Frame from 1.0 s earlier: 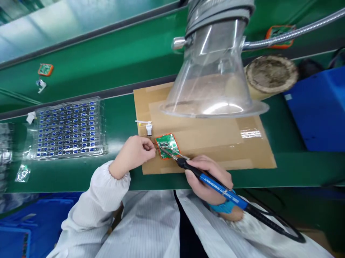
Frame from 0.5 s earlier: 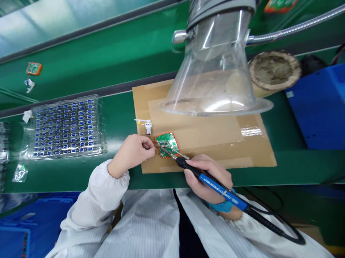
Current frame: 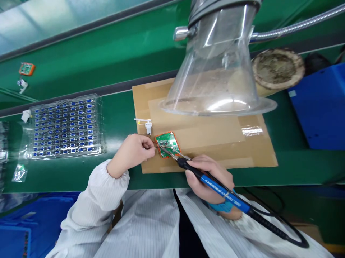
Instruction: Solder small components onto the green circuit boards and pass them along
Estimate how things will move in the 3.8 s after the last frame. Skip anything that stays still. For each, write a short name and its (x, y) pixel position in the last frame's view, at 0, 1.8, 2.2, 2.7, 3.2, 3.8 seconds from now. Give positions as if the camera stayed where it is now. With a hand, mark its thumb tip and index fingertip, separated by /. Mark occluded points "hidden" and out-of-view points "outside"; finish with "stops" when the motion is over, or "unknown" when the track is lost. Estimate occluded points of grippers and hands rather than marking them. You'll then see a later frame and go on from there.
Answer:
blue and black soldering iron: (216, 186) (286, 104) stops
green circuit board with orange rim: (167, 145) (78, 61) stops
small blue and black component: hidden (110, 169) (63, 166) hidden hidden hidden
left hand: (151, 152)/(153, 154) (111, 165)/(117, 162) (65, 166)/(63, 160) (75, 167)/(79, 166) (85, 168)/(87, 173) (78, 164)/(74, 176)
right hand: (185, 169)/(186, 165) (249, 107)/(251, 113) (176, 150)/(182, 133) (152, 149)/(155, 138) unknown

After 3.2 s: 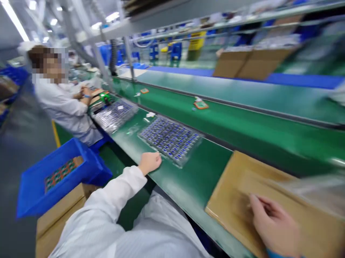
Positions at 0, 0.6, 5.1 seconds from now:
green circuit board with orange rim: hidden outside (272, 212)
left hand: (159, 157)/(156, 161) (162, 152)/(154, 156) (255, 209)/(248, 207)

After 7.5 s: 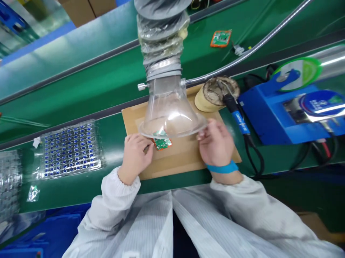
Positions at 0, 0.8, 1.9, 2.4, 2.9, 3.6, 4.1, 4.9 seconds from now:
blue and black soldering iron: (239, 119) (214, 168) (191, 160) (199, 160) (219, 150) (189, 155) (178, 157) (195, 159)
small blue and black component: (145, 154) (143, 143) (143, 142) (143, 141) hidden hidden hidden (144, 145)
right hand: (206, 124)/(205, 126) (188, 157)/(192, 152) (170, 152)/(172, 149) (177, 152)/(179, 148) (192, 141)/(194, 140) (168, 147)/(172, 140) (163, 148)/(164, 140) (174, 153)/(175, 151)

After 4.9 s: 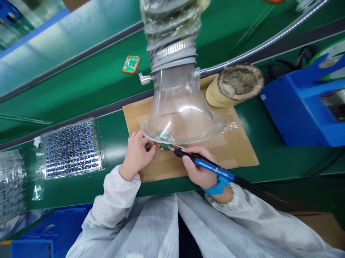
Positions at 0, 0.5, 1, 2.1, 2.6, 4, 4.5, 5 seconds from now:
blue and black soldering iron: (208, 166) (209, 166) (237, 156) (231, 156) (230, 162) (197, 166) stops
green circuit board with orange rim: (164, 140) (165, 141) (168, 141) (46, 89) stops
green circuit board with orange rim: (131, 64) (131, 64) (131, 64) (89, 82) (142, 145) (168, 156) (167, 153) (167, 150)
small blue and black component: (148, 146) (148, 146) (150, 147) (35, 95) stops
left hand: (153, 145)/(152, 149) (153, 145)/(153, 149) (152, 145)/(152, 150) (107, 88)/(101, 86) (139, 143)/(132, 149) (158, 161)/(152, 163) (166, 161)/(165, 161) (165, 157)/(163, 160)
right hand: (182, 156)/(182, 153) (184, 157)/(184, 154) (209, 145)/(206, 144) (207, 145)/(203, 145) (203, 150)/(203, 146) (176, 157)/(178, 146) (167, 159)/(175, 149) (167, 157)/(174, 148)

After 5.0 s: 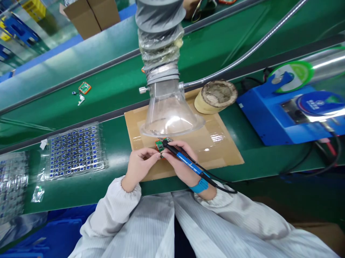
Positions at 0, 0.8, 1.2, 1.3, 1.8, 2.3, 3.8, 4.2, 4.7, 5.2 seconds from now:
blue and black soldering iron: (187, 161) (186, 161) (191, 161) (200, 163) (201, 170) (199, 172) (240, 133) (235, 158) (230, 157) (212, 159)
green circuit board with orange rim: (162, 145) (162, 142) (165, 145) (166, 146) (166, 144) (167, 143) (169, 143) (134, 130) (68, 94) (68, 94)
green circuit board with orange rim: (135, 73) (135, 73) (135, 73) (135, 73) (135, 73) (135, 73) (135, 73) (135, 73) (83, 93) (143, 153)
small blue and black component: hidden hidden (146, 148) (147, 147) (149, 144) (151, 142) (154, 148) (115, 128) (60, 100) (60, 100)
left hand: (161, 154)/(160, 157) (162, 153)/(161, 156) (155, 150)/(155, 153) (154, 149)/(154, 153) (155, 149)/(155, 154) (155, 149)/(155, 154) (153, 153)/(153, 155) (131, 123)/(127, 125) (92, 102)/(86, 101) (144, 142)/(137, 148)
right hand: (163, 153)/(169, 146) (162, 151)/(169, 145) (171, 151)/(175, 145) (177, 152)/(181, 145) (179, 161)/(179, 158) (178, 161)/(178, 160) (227, 122)/(236, 110) (214, 145)/(221, 135) (208, 145)/(212, 138) unknown

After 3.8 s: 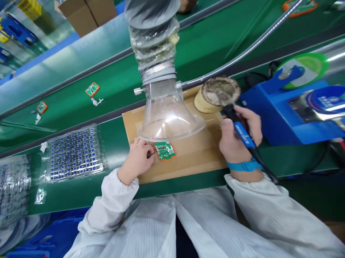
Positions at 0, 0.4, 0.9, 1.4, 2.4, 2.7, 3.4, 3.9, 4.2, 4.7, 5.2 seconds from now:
blue and black soldering iron: (243, 134) (237, 160) (232, 159) (213, 161) (181, 165) (184, 165) (189, 164) (193, 162) (211, 168) (201, 175) (199, 178)
green circuit board with orange rim: (165, 150) (127, 135) (52, 103) stops
green circuit board with orange rim: (93, 90) (93, 90) (80, 98) (146, 156) (154, 160) (153, 162) (156, 159) (160, 155) (161, 152) stops
small blue and black component: (149, 154) (107, 138) (41, 111) stops
small blue and black component: hidden hidden hidden hidden (83, 146) (94, 147) (121, 151) (142, 154) (145, 153) stops
left hand: (152, 154)/(152, 157) (128, 125)/(125, 127) (88, 103)/(82, 103) (142, 145)/(135, 150) (91, 143)/(92, 143) (138, 150)/(137, 152) (162, 161)/(161, 163) (152, 151)/(152, 155) stops
right hand: (228, 122)/(237, 110) (215, 146)/(221, 137) (208, 147)/(213, 139) unknown

